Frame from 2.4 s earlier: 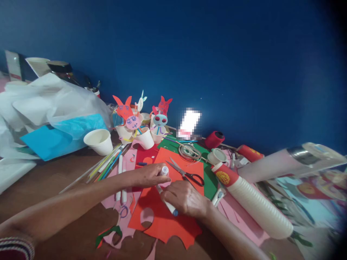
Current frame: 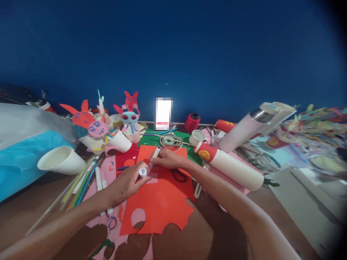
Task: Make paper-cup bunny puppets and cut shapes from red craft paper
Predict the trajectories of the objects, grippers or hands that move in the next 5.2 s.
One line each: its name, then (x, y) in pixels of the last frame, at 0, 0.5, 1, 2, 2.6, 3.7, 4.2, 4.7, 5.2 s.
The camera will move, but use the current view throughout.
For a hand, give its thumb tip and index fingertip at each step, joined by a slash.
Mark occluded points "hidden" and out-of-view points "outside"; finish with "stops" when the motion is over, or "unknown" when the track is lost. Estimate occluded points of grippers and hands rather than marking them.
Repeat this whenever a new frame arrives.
white marker pen: hidden (142, 153) (141, 147) (160, 169) (167, 168) (146, 167) (142, 167) (149, 162) (145, 167)
white glue stick: (143, 172) (145, 174) (144, 171) (143, 168) (142, 168) (104, 164) (105, 162) (109, 178) (116, 178)
left hand: (150, 176)/(146, 177) (151, 177)/(148, 178) (152, 175)/(147, 175) (151, 172)/(148, 175) (150, 172)/(146, 177) (114, 165)/(114, 162) (106, 161)/(106, 159) (109, 179)/(113, 179) (124, 166)/(124, 167)

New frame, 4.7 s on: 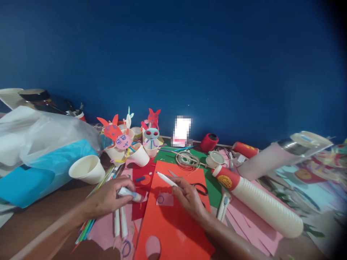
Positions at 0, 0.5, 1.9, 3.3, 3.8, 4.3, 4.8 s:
white marker pen: (168, 181) (163, 186) (163, 191) (184, 170) (186, 176) stops
white glue stick: (130, 194) (134, 194) (141, 172) stops
blue marker cap: (140, 179) (140, 179) (147, 188) (175, 166) (172, 169) stops
left hand: (130, 195)/(133, 195) (143, 182)/(142, 183) (150, 192)/(152, 189) (154, 196)/(154, 204) (154, 195)/(153, 203) (154, 188)/(155, 195) (156, 189)/(157, 192)
right hand: (175, 188)/(170, 183) (171, 192)/(168, 188) (171, 195)/(167, 193) (186, 173)/(184, 170) (170, 197)/(173, 193) (170, 198)/(171, 193) (171, 195)/(171, 194)

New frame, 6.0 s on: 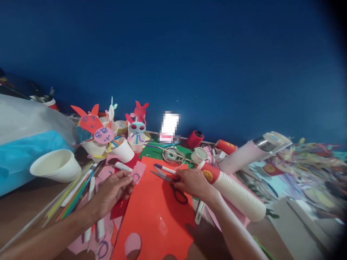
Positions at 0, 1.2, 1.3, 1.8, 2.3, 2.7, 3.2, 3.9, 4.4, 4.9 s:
small pink paper piece with a drawn circle: (138, 173) (124, 171) (122, 172) (127, 178) (126, 180) stops
black-handled scissors: (171, 182) (150, 185) (147, 188) (144, 192) (141, 193) (141, 194) (141, 193) (140, 196) stops
left hand: (135, 177)/(130, 178) (130, 178)/(126, 177) (129, 178)/(125, 177) (133, 183)/(129, 181) (132, 184)/(129, 182) (132, 185)/(129, 183) (132, 185)/(129, 184) (135, 184)/(134, 186) stops
right hand: (177, 182)/(178, 178) (166, 200)/(151, 192) (158, 204)/(150, 197) (150, 214)/(145, 199) (150, 215)/(144, 201) (151, 215)/(144, 202) (151, 213)/(146, 204) (150, 214)/(145, 208) (150, 217)/(145, 208) (151, 218)/(146, 209)

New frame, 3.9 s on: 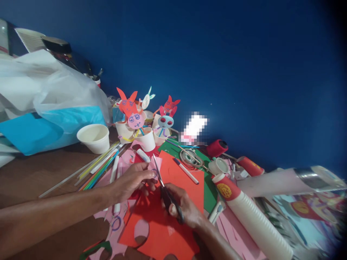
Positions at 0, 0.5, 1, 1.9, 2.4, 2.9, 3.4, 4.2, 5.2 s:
left hand: (157, 174)/(155, 175) (157, 175)/(155, 178) (156, 175)/(154, 178) (157, 177)/(154, 177) (156, 177)/(153, 179) (155, 177)/(152, 180) (157, 175)/(154, 176) (156, 177)/(152, 179) (155, 175)/(148, 179)

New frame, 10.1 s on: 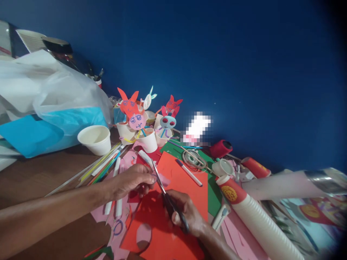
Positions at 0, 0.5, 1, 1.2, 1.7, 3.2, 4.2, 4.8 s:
small pink paper piece with a drawn circle: (157, 178) (156, 178) (154, 175) (154, 176) (155, 176) (154, 175) (156, 173) (160, 168)
black-handled scissors: (164, 193) (165, 192) (165, 191) (165, 191) (165, 191) (165, 191) (168, 190) (173, 185)
left hand: (156, 180)/(154, 181) (157, 177)/(154, 181) (158, 177)/(154, 179) (158, 177)/(154, 180) (156, 178)/(154, 180) (156, 175)/(151, 181) (159, 174)/(155, 177) (164, 170)/(160, 173)
right hand: (175, 218)/(162, 206) (174, 217)/(162, 205) (175, 215)/(164, 206) (175, 215)/(164, 206) (174, 218)/(162, 205) (175, 214)/(163, 205) (174, 213)/(162, 201) (179, 208)/(166, 198)

